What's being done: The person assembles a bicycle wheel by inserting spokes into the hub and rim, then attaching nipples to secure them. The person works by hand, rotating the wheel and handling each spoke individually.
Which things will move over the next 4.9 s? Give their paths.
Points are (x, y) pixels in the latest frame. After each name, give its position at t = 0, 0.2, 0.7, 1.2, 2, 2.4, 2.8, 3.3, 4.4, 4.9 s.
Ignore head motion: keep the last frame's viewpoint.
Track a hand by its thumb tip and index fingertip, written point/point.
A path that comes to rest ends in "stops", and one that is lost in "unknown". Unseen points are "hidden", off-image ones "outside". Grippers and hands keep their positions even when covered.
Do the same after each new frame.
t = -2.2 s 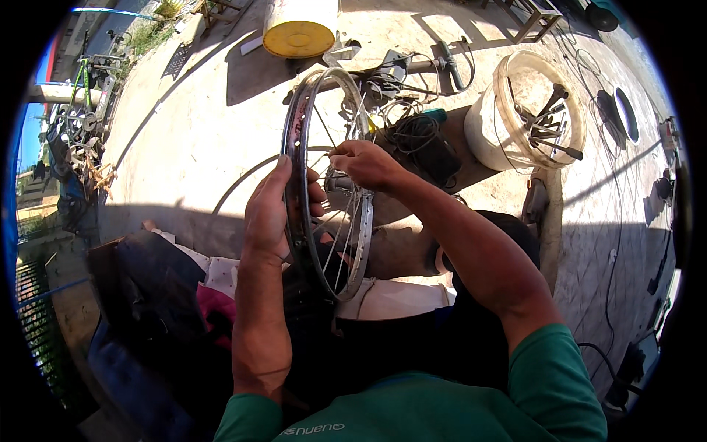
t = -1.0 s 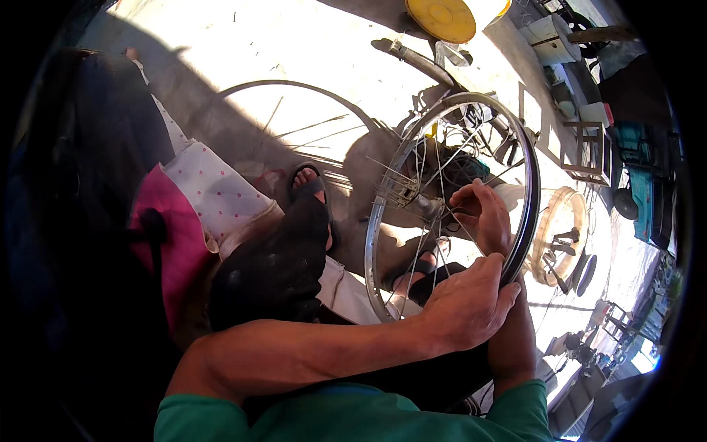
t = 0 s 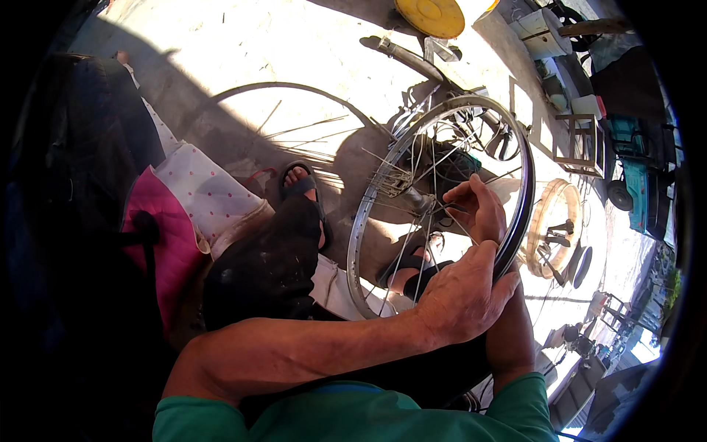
right hand: (476, 175)/(460, 191) (476, 175)/(459, 192) (476, 175)/(459, 192) (475, 175)/(458, 192) (469, 178)/(456, 192) (462, 183)/(451, 194) (460, 184)/(450, 194) (461, 184)/(450, 193) (466, 183)/(450, 189) (469, 182)/(451, 187)

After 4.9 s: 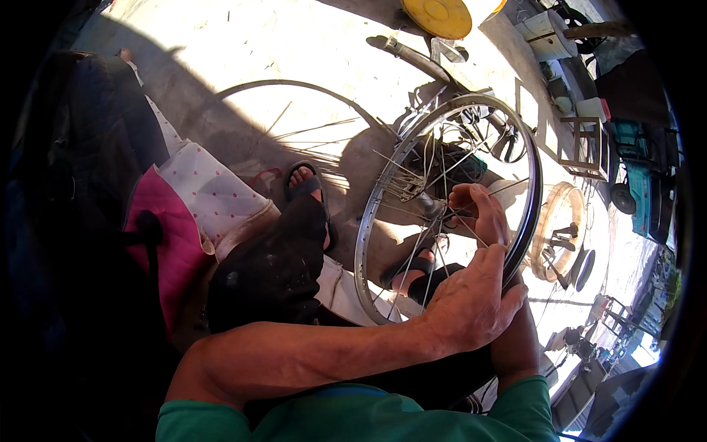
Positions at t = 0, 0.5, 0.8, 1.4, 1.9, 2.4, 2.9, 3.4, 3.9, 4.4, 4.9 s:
metal bicycle wheel with hub and spokes: (447, 208) (447, 208) (446, 211) (443, 216) (444, 214) (445, 214) (464, 186) (459, 195) stops
left hand: (520, 291)/(498, 269) (519, 293)/(498, 269) (519, 294)/(500, 259) (520, 293)/(501, 271) (520, 294)/(500, 272) (520, 294)/(501, 267) (510, 255)/(496, 247) (493, 179)/(490, 201) (490, 172)/(492, 190) (490, 184)/(482, 200) (489, 177)/(491, 186)
right hand: (476, 185)/(458, 190) (468, 190)/(454, 192) (467, 195)/(457, 197) (468, 206)/(454, 212) (473, 201)/(458, 209) (475, 200)/(458, 207) (469, 191)/(456, 194) (466, 176)/(449, 188) (468, 167)/(450, 182) (466, 161)/(450, 180) (463, 166)/(447, 179)

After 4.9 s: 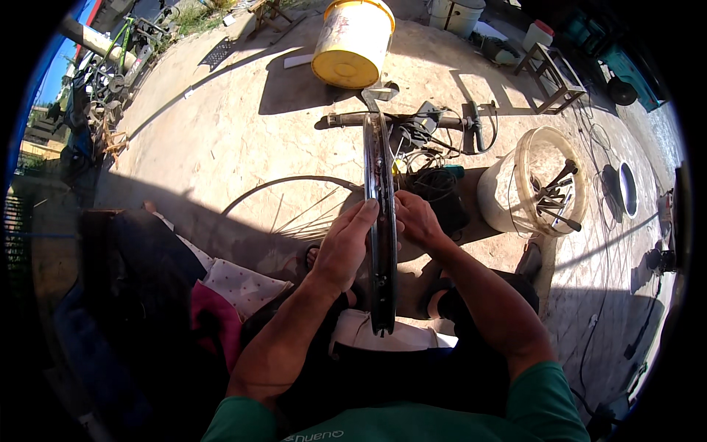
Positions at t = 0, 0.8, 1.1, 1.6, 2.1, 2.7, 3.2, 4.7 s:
metal bicycle wheel with hub and spokes: (381, 221) (388, 220) (390, 222) (382, 219) (364, 233) (338, 244) (336, 242) (355, 242)
left hand: (369, 201)/(392, 201) (380, 212)/(396, 215) (383, 215)/(395, 217) (367, 203)/(382, 210) (335, 191)/(351, 198) (283, 162)/(307, 175) (281, 163)/(316, 171) (295, 166)/(324, 173)
right hand: (389, 194)/(392, 210) (392, 172)/(378, 183) (387, 179)/(372, 189) (377, 195)/(372, 207) (368, 212)/(372, 231) (359, 213)/(364, 239) (388, 177)/(384, 207) (403, 176)/(395, 200)

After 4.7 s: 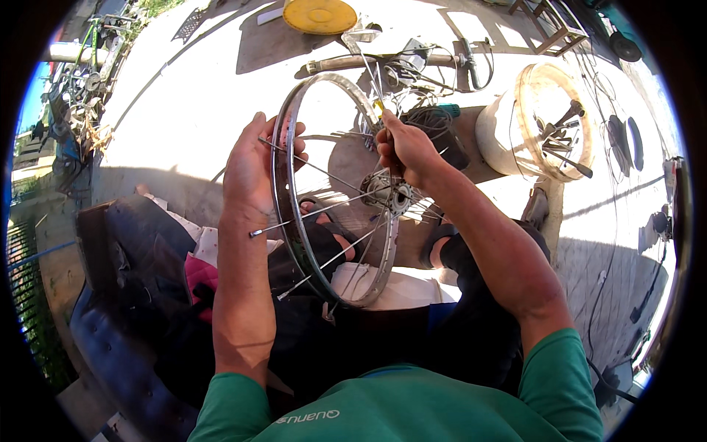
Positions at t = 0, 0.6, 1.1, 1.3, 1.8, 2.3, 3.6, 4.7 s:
metal bicycle wheel with hub and spokes: (337, 191) (336, 191) (336, 190) (336, 190) (336, 190) (336, 190) (338, 191) (361, 175)
left hand: (258, 116)/(293, 119) (263, 117)/(290, 120) (263, 117)/(289, 120) (263, 118)/(288, 119) (264, 117)/(289, 119) (264, 116)/(291, 119) (287, 120)/(311, 121) (337, 149)/(370, 171)
right hand: (386, 114)/(380, 140) (385, 116)/(380, 143) (384, 116)/(378, 143) (384, 115)/(378, 142) (384, 116)/(377, 143) (383, 117)/(377, 144) (366, 131)/(375, 160) (369, 145)/(378, 168)

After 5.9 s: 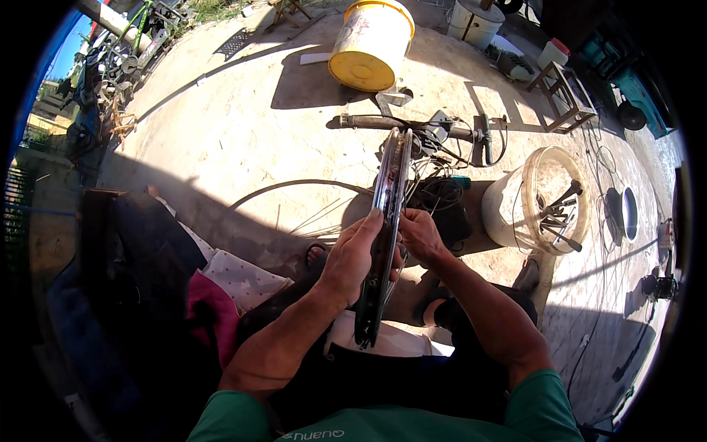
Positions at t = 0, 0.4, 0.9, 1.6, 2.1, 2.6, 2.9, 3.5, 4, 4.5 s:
metal bicycle wheel with hub and spokes: (384, 235) (387, 235) (384, 235) (389, 236) (392, 237) (399, 237) (399, 238) (392, 242) (390, 242) (385, 240)
left hand: (373, 211)/(396, 235) (378, 211)/(399, 235) (376, 209)/(396, 229) (383, 214)/(401, 231) (388, 217)/(404, 236) (396, 223)/(410, 242) (342, 216)/(345, 206) (253, 355)/(250, 348) (250, 364)/(255, 360) (218, 328)/(217, 320)
right hand: (389, 213)/(388, 230) (388, 211)/(394, 232) (405, 197)/(400, 223) (404, 191)/(396, 217) (406, 193)/(392, 214) (407, 190)/(395, 209) (408, 188)/(396, 206) (404, 187)/(395, 207) (397, 189)/(387, 209) (397, 188)/(387, 209)

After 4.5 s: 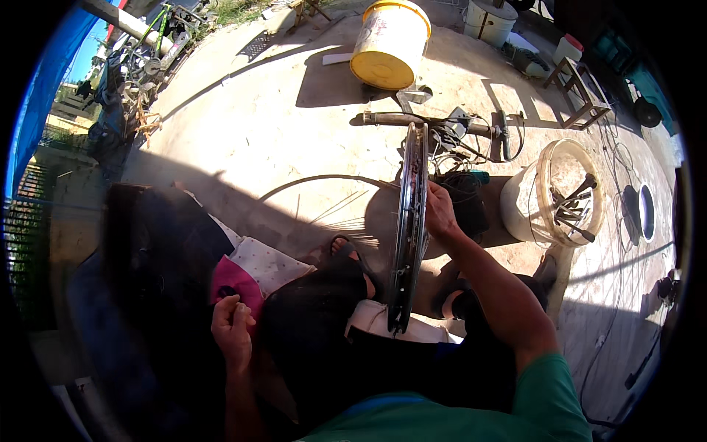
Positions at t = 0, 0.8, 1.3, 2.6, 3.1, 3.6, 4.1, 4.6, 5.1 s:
small metal spoke nipples: hidden hidden (284, 360) (281, 361) (273, 359) (251, 242) (398, 185) (407, 204) (411, 212)
left hand: (243, 305)/(243, 298) (265, 361)/(264, 358) (293, 365)/(278, 357) (282, 362)/(279, 361) (264, 358)/(262, 355) (243, 244)/(248, 232) (388, 183)/(397, 184) (401, 206)/(401, 203) (405, 215)/(405, 208)
right hand: (421, 178)/(411, 197) (446, 181)/(445, 183) (443, 181)/(436, 185) (429, 185)/(420, 198) (425, 185)/(416, 199) (423, 179)/(412, 199) stops

